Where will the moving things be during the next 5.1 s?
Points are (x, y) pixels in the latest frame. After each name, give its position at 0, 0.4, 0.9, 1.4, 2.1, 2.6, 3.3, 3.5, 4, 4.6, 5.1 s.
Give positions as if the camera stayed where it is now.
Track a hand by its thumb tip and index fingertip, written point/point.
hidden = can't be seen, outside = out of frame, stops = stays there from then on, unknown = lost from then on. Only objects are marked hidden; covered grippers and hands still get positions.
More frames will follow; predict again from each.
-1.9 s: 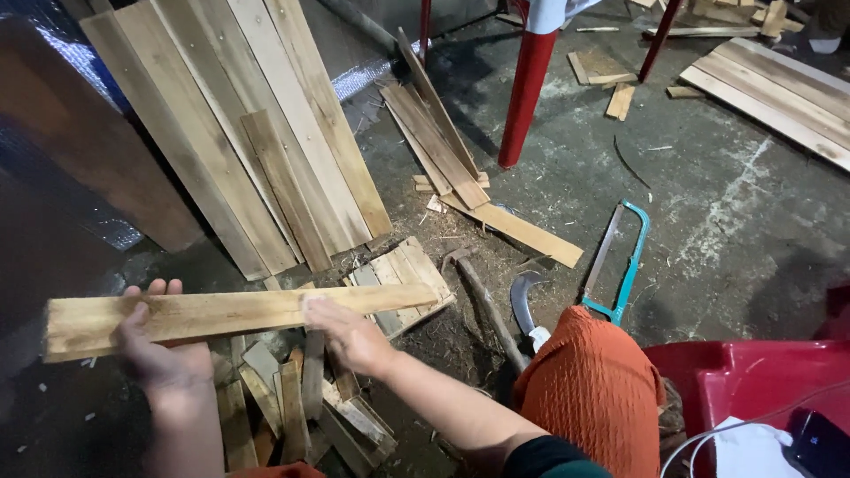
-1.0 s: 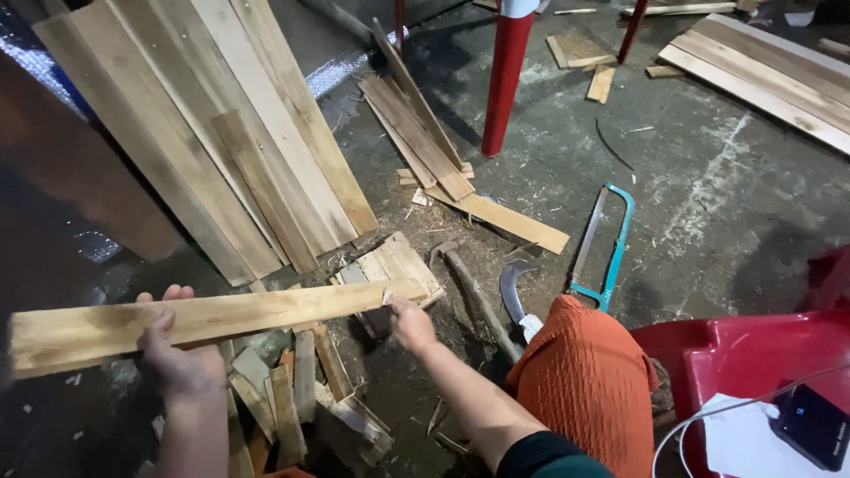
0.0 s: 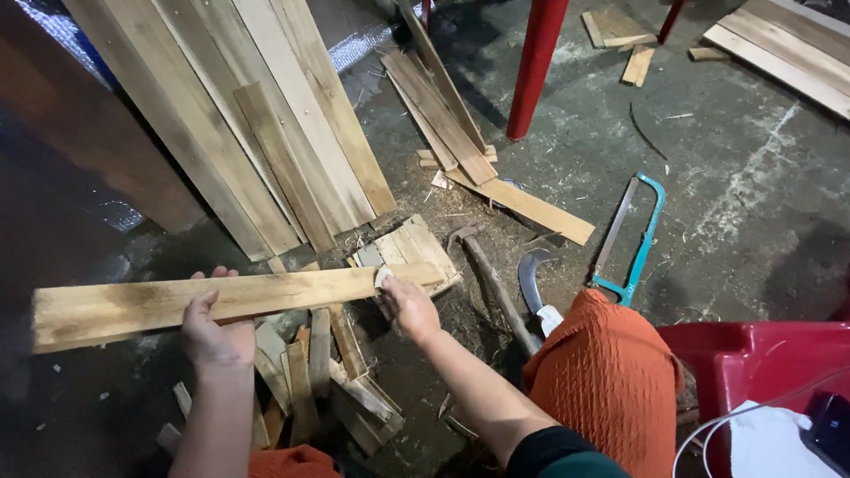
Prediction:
long pale wooden plank: (242, 296) (240, 295) (237, 296) (230, 302) (206, 300) stops
small folded piece of sandpaper: (382, 278) (319, 284) (290, 278) (366, 270) (315, 276) (394, 269) (353, 254) (351, 260) (358, 269) (380, 266) (337, 269)
left hand: (212, 294)/(196, 275) (216, 294)/(196, 276) (229, 295)/(202, 274) (225, 306)/(192, 278) (189, 311)/(158, 273) (196, 310)/(172, 267) (203, 305)/(176, 265) (206, 310)/(179, 269) (204, 306)/(175, 267) (202, 311)/(168, 270) (201, 309)/(167, 266)
right hand: (385, 296)/(384, 284) (328, 290)/(316, 303) (299, 310)/(285, 287) (362, 286)/(352, 275) (316, 299)/(306, 281) (398, 282)/(396, 272) (363, 278)/(360, 261) (369, 269)/(358, 254) (366, 286)/(351, 266) (379, 261)/(373, 278) (345, 296)/(334, 275)

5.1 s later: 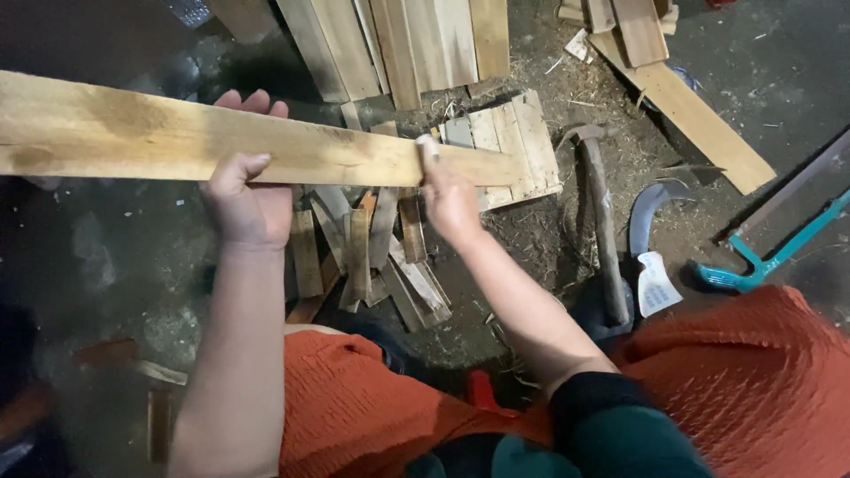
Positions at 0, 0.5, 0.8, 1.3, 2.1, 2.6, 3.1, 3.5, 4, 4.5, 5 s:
small folded piece of sandpaper: (426, 146) (478, 153) (476, 154) (430, 150) (470, 154) (439, 155) (494, 159) (439, 149) (461, 152) (508, 158) (475, 148)
right hand: (428, 182)/(421, 153) (471, 179)/(472, 157) (472, 183)/(472, 153) (435, 186)/(431, 158) (469, 185)/(469, 148) (440, 191)/(438, 152) (498, 165)/(504, 162) (444, 175)/(435, 147) (461, 142)/(454, 173) (511, 174)/(506, 164) (478, 175)/(471, 146)

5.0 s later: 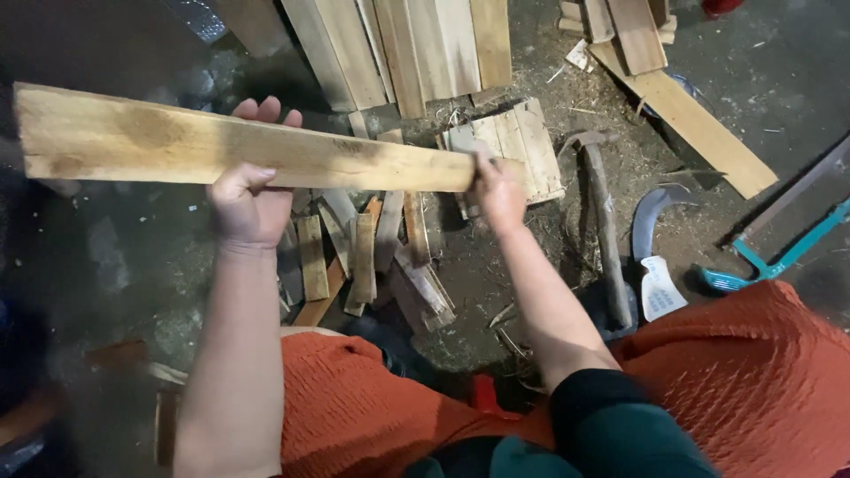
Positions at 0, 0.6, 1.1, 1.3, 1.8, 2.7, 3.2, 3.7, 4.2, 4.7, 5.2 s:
small folded piece of sandpaper: (479, 154) (478, 151) (532, 168) (525, 161) (428, 152) (466, 165) (384, 158) (395, 150) (412, 151) (501, 172) (457, 155)
left hand: (270, 182)/(244, 107) (268, 181)/(246, 103) (276, 181)/(253, 107) (275, 181)/(250, 104) (279, 176)/(247, 103) (265, 177)/(236, 124) (270, 177)/(236, 119) (284, 173)/(245, 117) (331, 179)/(295, 124) (324, 186)/(290, 128) (332, 185)/(300, 122)
right hand: (482, 180)/(475, 152) (481, 178)/(474, 152) (529, 184)/(530, 176) (516, 178)/(511, 168) (437, 188)/(429, 148) (467, 183)/(457, 166) (401, 189)/(380, 161) (405, 183)/(385, 153) (421, 178)/(402, 154) (504, 187)/(497, 175) (475, 174)/(456, 163)

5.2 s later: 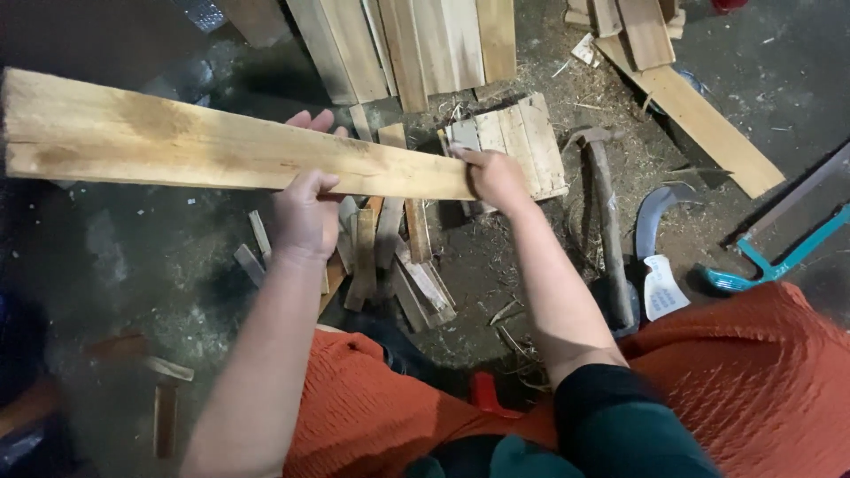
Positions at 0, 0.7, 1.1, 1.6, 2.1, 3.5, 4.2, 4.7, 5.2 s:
long pale wooden plank: (276, 155) (270, 152) (277, 153) (277, 152) (270, 146) (287, 151) (287, 162) (283, 156) (282, 129)
small folded piece of sandpaper: (460, 151) (388, 148) (489, 167) (420, 158) (430, 159) (499, 179) (500, 167) (514, 168) (420, 131)
left hand: (334, 183)/(301, 118) (330, 177)/(297, 119) (330, 178)/(297, 121) (320, 172)/(288, 124) (313, 165)/(282, 119) (301, 159)/(274, 130) (332, 145)/(319, 152) (337, 135)/(319, 145) (386, 156)/(342, 130)
right hand: (478, 171)/(459, 159) (396, 189)/(385, 148) (486, 182)/(482, 171) (433, 187)/(418, 155) (432, 189)/(420, 164) (495, 190)/(487, 182) (496, 184)/(497, 155) (515, 181)/(506, 161) (441, 168)/(418, 135)

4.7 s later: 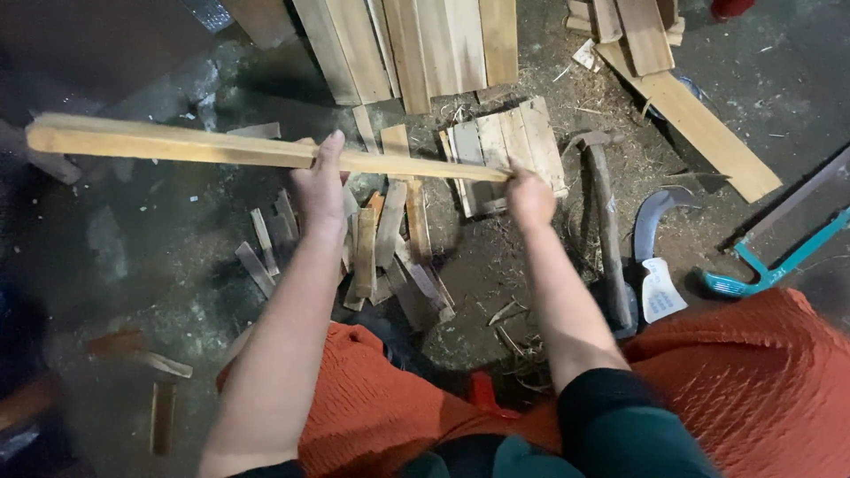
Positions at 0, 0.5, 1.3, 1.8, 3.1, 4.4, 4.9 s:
long pale wooden plank: (286, 154) (286, 127) (284, 143) (278, 138) (272, 133) (275, 133) (277, 138)
small folded piece of sandpaper: (513, 167) (421, 129) (431, 141) (418, 146) (468, 164) (495, 189) (433, 175)
left hand: (339, 133)/(321, 143) (388, 153)/(345, 128) (368, 163)/(349, 152) (358, 163)/(342, 155) (366, 163)/(356, 158) (353, 161)/(334, 157) (350, 160)/(341, 162)
right hand: (514, 181)/(504, 161) (442, 166)/(420, 134) (440, 172)/(430, 139) (419, 176)/(411, 148) (461, 174)/(453, 154) (496, 203)/(495, 202) (437, 205)/(441, 201)

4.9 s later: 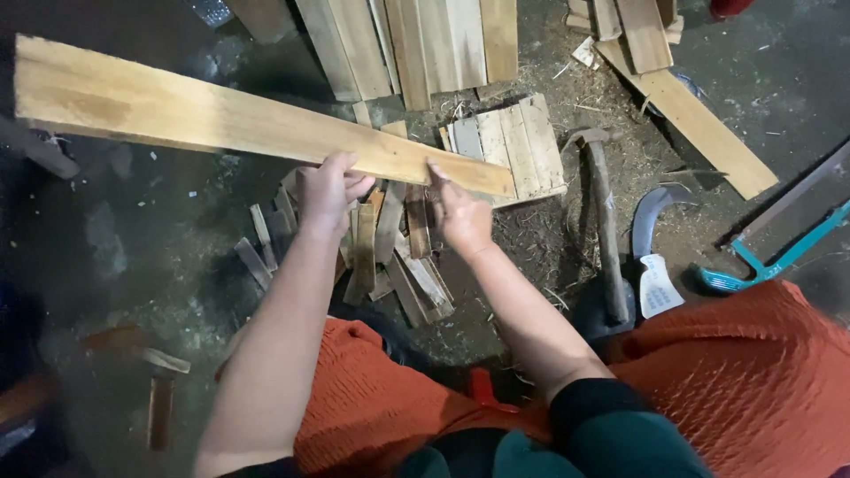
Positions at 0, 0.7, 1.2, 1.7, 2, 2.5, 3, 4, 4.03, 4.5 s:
long pale wooden plank: (279, 130) (277, 143) (280, 139) (280, 128) (290, 124) (289, 138) (282, 130) (294, 149) (294, 153) (284, 125)
small folded piece of sandpaper: (433, 170) (434, 158) (473, 169) (472, 164) (454, 154) (508, 182) (440, 135) (522, 168) (526, 172) (442, 145)
left hand: (351, 153)/(341, 155) (346, 141)/(346, 158) (349, 143)/(348, 156) (371, 153)/(367, 151) (384, 160)/(372, 148) (390, 172)/(376, 140) (395, 165)/(381, 132) (398, 192)/(396, 165) (402, 192)/(400, 163) (385, 161)/(367, 144)
right hand: (436, 201)/(440, 196) (444, 181)/(434, 144) (462, 181)/(461, 166) (472, 189)/(465, 162) (449, 179)/(446, 151) (506, 196)/(508, 193) (448, 166)/(440, 126) (512, 186)/(513, 172) (511, 186)/(513, 173) (447, 179)/(443, 141)

